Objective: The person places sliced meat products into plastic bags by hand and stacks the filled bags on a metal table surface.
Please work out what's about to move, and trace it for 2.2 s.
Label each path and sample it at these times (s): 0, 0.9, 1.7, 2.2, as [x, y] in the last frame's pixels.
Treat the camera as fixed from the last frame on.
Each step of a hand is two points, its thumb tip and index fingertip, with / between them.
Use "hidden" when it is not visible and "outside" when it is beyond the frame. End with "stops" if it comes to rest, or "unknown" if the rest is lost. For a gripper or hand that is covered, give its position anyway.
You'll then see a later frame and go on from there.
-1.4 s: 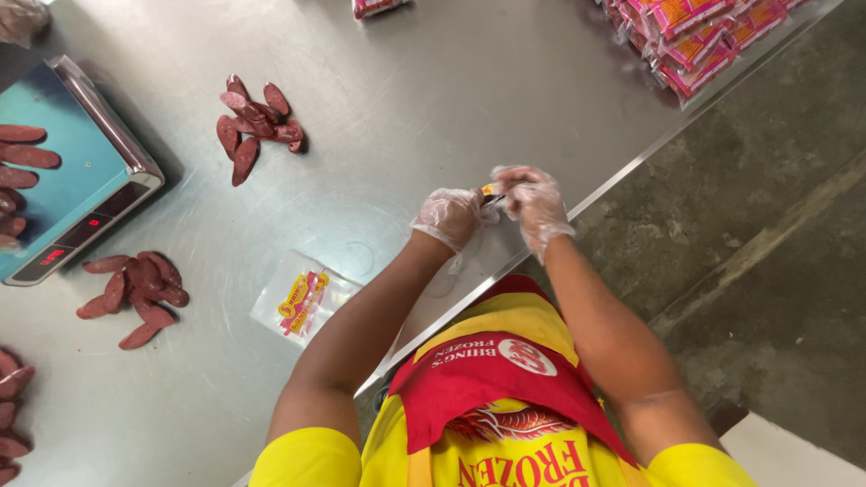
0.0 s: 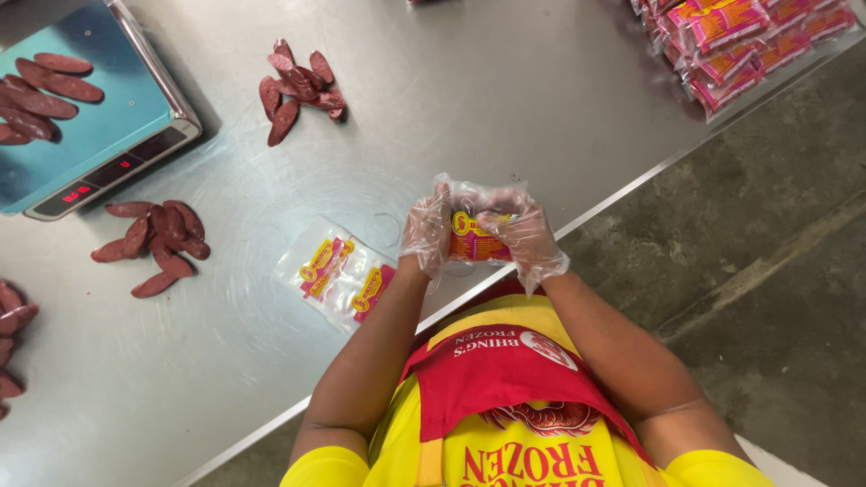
printed plastic bag of sliced meat: [479, 230] [464, 248] [479, 237] [470, 232]
left hand: [444, 180]/[474, 202] [465, 257]/[469, 250] [467, 244]/[476, 213] [467, 243]/[466, 220]
right hand: [484, 221]/[488, 207] [480, 258]/[481, 261] [486, 208]/[488, 192] [476, 237]/[474, 216]

